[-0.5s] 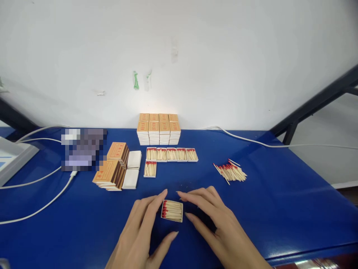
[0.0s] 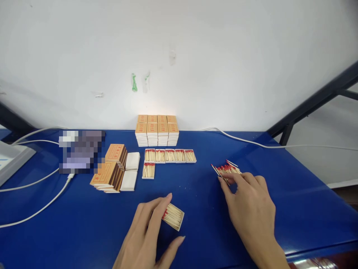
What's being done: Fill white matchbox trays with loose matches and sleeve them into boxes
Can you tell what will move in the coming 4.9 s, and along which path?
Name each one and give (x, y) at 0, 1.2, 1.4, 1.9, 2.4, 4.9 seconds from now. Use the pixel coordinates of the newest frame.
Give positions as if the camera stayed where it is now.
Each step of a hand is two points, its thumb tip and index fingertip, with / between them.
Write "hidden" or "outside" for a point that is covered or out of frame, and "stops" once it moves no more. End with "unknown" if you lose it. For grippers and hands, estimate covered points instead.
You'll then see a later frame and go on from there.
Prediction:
white tray filled with matches: (173, 217) (173, 217) (173, 217) (173, 217) (171, 218) (160, 171)
small bunch of red-tipped matches: (219, 174) (220, 173) (219, 174) (210, 174) (174, 213) hidden
left hand: (173, 228)/(172, 195) (172, 227)/(170, 195) (172, 227)/(170, 195) (171, 227)/(170, 195) (168, 228)/(168, 195) (133, 209)/(133, 190)
right hand: (221, 175)/(224, 177) (216, 167)/(221, 170) (215, 167)/(219, 171) (209, 171)/(209, 176) (183, 207)/(177, 223) (167, 179)/(162, 159)

